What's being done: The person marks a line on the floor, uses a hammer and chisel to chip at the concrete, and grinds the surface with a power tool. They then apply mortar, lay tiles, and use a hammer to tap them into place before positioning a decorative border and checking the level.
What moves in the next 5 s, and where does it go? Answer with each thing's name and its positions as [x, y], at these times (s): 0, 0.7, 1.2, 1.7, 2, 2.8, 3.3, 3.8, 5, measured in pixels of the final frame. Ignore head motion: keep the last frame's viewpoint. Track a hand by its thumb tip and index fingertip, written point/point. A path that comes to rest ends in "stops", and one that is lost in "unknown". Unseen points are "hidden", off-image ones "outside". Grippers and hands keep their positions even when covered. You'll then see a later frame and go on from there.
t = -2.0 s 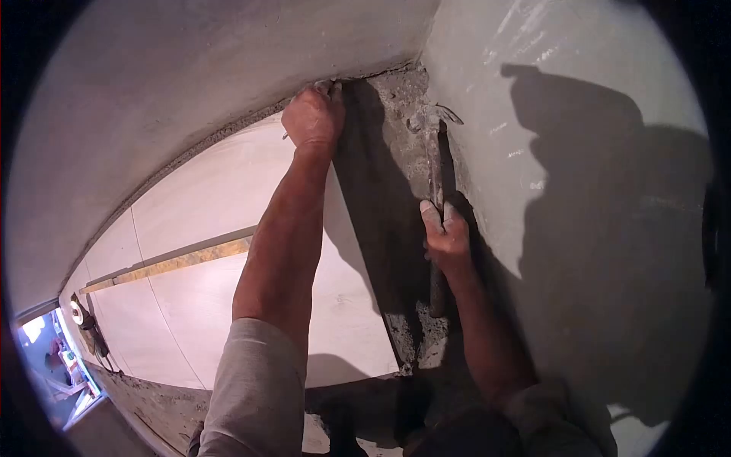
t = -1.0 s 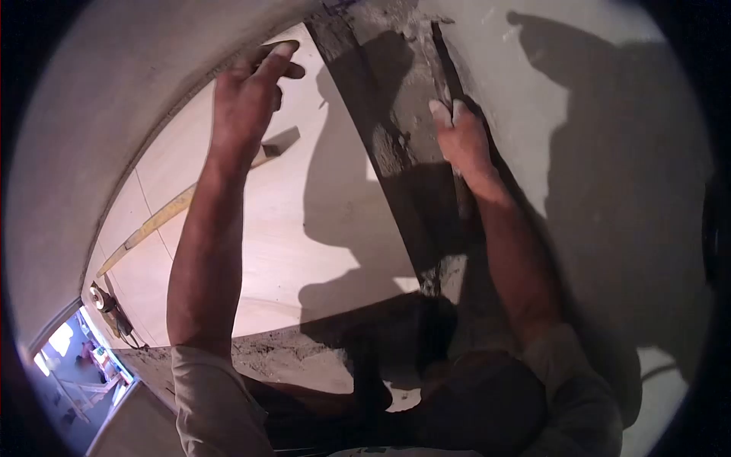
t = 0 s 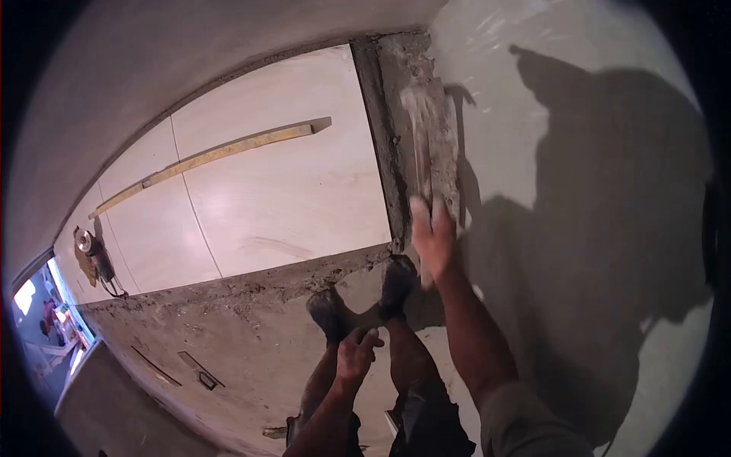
claw hammer: [423, 171] [393, 60] [397, 59] [387, 71] [395, 62] [389, 82] [438, 285] [415, 423] outside
left hand: [374, 331]/[376, 332] [396, 299]/[390, 295] [405, 300]/[398, 299] [401, 295]/[395, 292] [403, 295]/[396, 292] [394, 300]/[388, 296] [375, 320]/[370, 315] [216, 354]/[214, 341] outside
right hand: [417, 201]/[423, 200] [392, 83]/[400, 91] [394, 82]/[401, 93] [384, 87]/[398, 98] [390, 81]/[398, 86] [388, 94]/[396, 109] [437, 303]/[445, 308] [407, 438]/[419, 437] outside

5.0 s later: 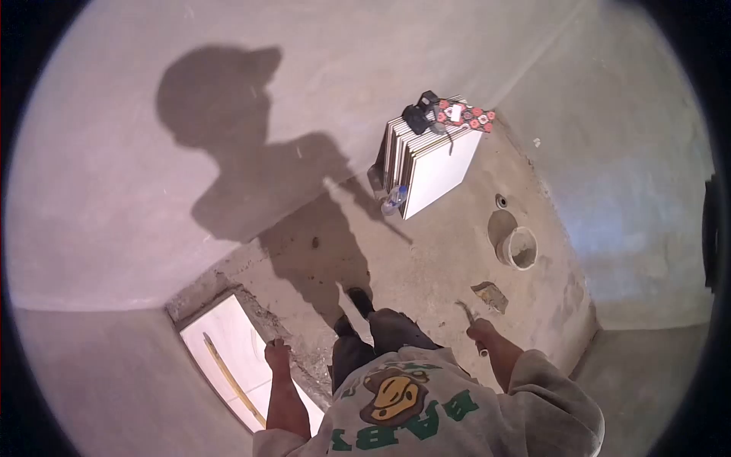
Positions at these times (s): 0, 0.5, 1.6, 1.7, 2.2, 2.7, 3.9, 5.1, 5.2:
claw hammer: [474, 324] [462, 375] [502, 372] [505, 369] [519, 353] [512, 361] [546, 329] [537, 356] [531, 358]
small thin metal chisel: [280, 344] [321, 342] [476, 278] [476, 270] [538, 261] [528, 338] [537, 272] [547, 277] [543, 286]
left hand: [285, 341]/[282, 343] [325, 327]/[325, 334] [485, 266]/[476, 270] [487, 260]/[477, 264] [542, 258]/[538, 260] [532, 339]/[525, 339] [543, 276]/[533, 275] [551, 273]/[546, 274] [546, 283]/[542, 283]
right hand: [469, 332]/[474, 334] [457, 375]/[461, 384] [500, 374]/[495, 380] [505, 372]/[501, 378] [521, 356]/[515, 362] [508, 369]/[507, 371] [540, 321]/[536, 324] [533, 358]/[528, 362] [527, 361]/[523, 364]

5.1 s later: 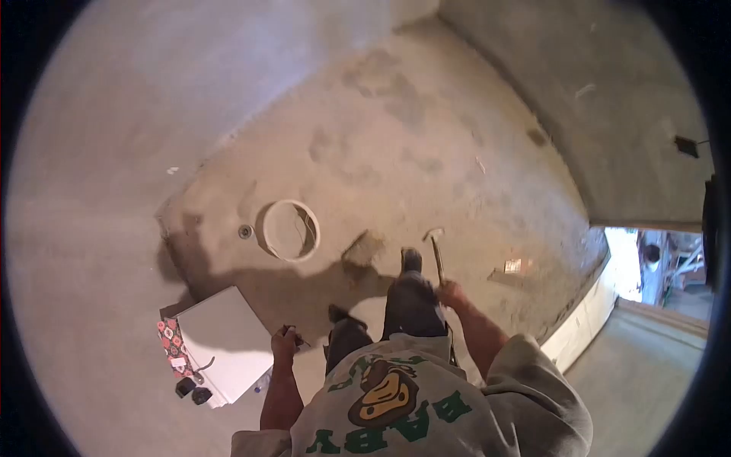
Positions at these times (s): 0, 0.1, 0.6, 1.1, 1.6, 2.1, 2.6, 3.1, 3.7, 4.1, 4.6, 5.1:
claw hammer: [439, 266] [443, 259] [438, 249] [447, 231] [466, 166] [390, 80] [326, 27] [245, 80] [172, 127] [138, 157] [153, 150] [173, 167]
small thin metal chisel: [299, 338] [314, 340] [403, 275] [387, 254] [306, 151] [242, 143] [270, 183] [196, 212] [157, 214] [148, 227] [129, 257] [144, 221]
left hand: [294, 327]/[297, 329] [309, 330]/[311, 332] [398, 270]/[399, 275] [385, 247]/[385, 254] [311, 145]/[313, 154] [244, 137]/[245, 143] [262, 182]/[269, 188] [190, 213]/[199, 213] [153, 210]/[160, 210] [144, 221]/[150, 224] [127, 257]/[129, 258] [143, 218]/[144, 219]
right hand: [437, 287]/[440, 290] [441, 280]/[445, 284] [442, 252]/[446, 253] [447, 235]/[452, 237] [473, 180]/[475, 182] [411, 87]/[417, 88] [332, 34]/[335, 31] [253, 76]/[259, 71] [165, 121]/[167, 115] [140, 147]/[141, 143] [153, 148]/[155, 143] [173, 165]/[175, 158]

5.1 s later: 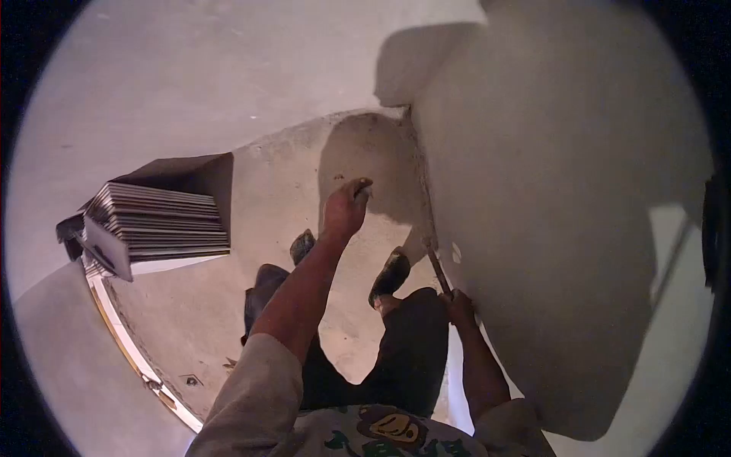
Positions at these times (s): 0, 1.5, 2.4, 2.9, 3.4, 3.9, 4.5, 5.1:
claw hammer: [442, 280] [429, 218] [436, 183] [432, 180] [425, 182] [422, 180] [423, 182] [434, 177]
small thin metal chisel: [361, 187] [410, 143] stops
left hand: [367, 192]/[368, 182] [407, 150]/[407, 144] [409, 150]/[408, 144] [405, 150]/[405, 146] stops
right hand: [440, 296]/[450, 301] [419, 234]/[426, 232] [428, 198]/[425, 202] [426, 197]/[426, 199] [421, 197]/[421, 201] [421, 198]/[423, 202] [422, 196]/[424, 201] [427, 199]/[425, 201]

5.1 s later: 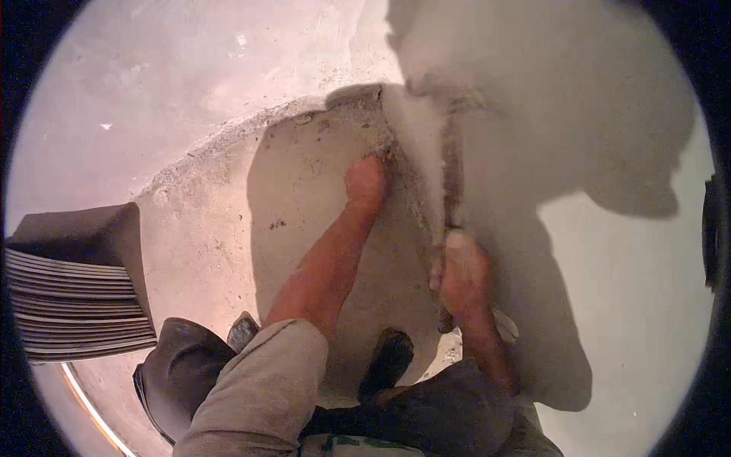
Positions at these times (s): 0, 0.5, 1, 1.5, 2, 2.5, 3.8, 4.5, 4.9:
claw hammer: [452, 194] [453, 193] [456, 192] [428, 204] [420, 224] [414, 289] [397, 283] [370, 349] [370, 349]
small thin metal chisel: [384, 157] [384, 156] [385, 155] [385, 154] [384, 157] [380, 157] [369, 169] [219, 448] hidden
left hand: [382, 159]/[377, 166] [381, 162]/[377, 165] [379, 167]/[378, 167] [380, 164]/[378, 164] [380, 163]/[376, 165] [387, 163]/[380, 152] [374, 176]/[368, 163] [122, 439]/[128, 423] unknown
right hand: [447, 242]/[438, 246] [439, 238]/[431, 251] [443, 237]/[441, 248] [434, 234]/[435, 246] [422, 247]/[424, 260] [414, 311]/[416, 316] [402, 310]/[417, 301] outside/[489, 440] [538, 434]/[536, 398]

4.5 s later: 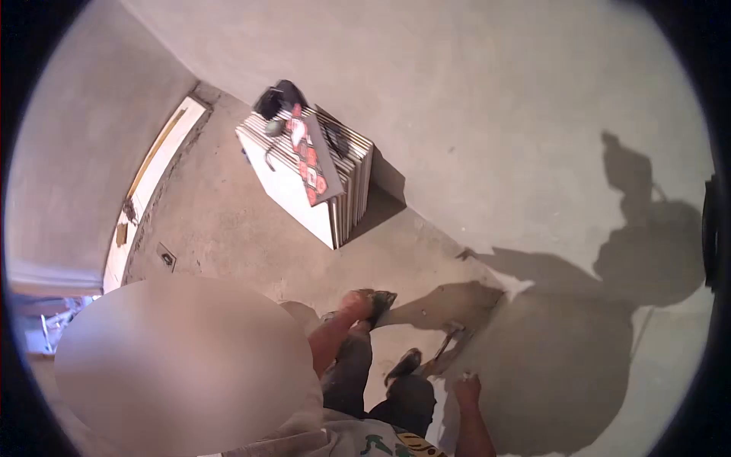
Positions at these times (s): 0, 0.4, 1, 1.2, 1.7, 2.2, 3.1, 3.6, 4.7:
small thin metal chisel: [392, 332] [297, 346] [232, 322] [215, 319] [299, 400] [256, 363] [229, 345] [158, 313] [137, 208]
left hand: [372, 300]/[371, 295] [302, 353]/[303, 349] [230, 320]/[238, 319] [210, 318]/[220, 314] [296, 399]/[306, 400] [254, 354]/[261, 353] [226, 338]/[235, 341] [156, 306]/[164, 309] [137, 200]/[144, 208]
right hand: [464, 376]/[469, 373] [470, 388]/[474, 381] [326, 336]/[343, 327] [331, 335]/[341, 322] [321, 304]/[334, 303] [382, 225]/[400, 214] [309, 238]/[326, 227] [223, 262]/[232, 254] [192, 156]/[206, 158]

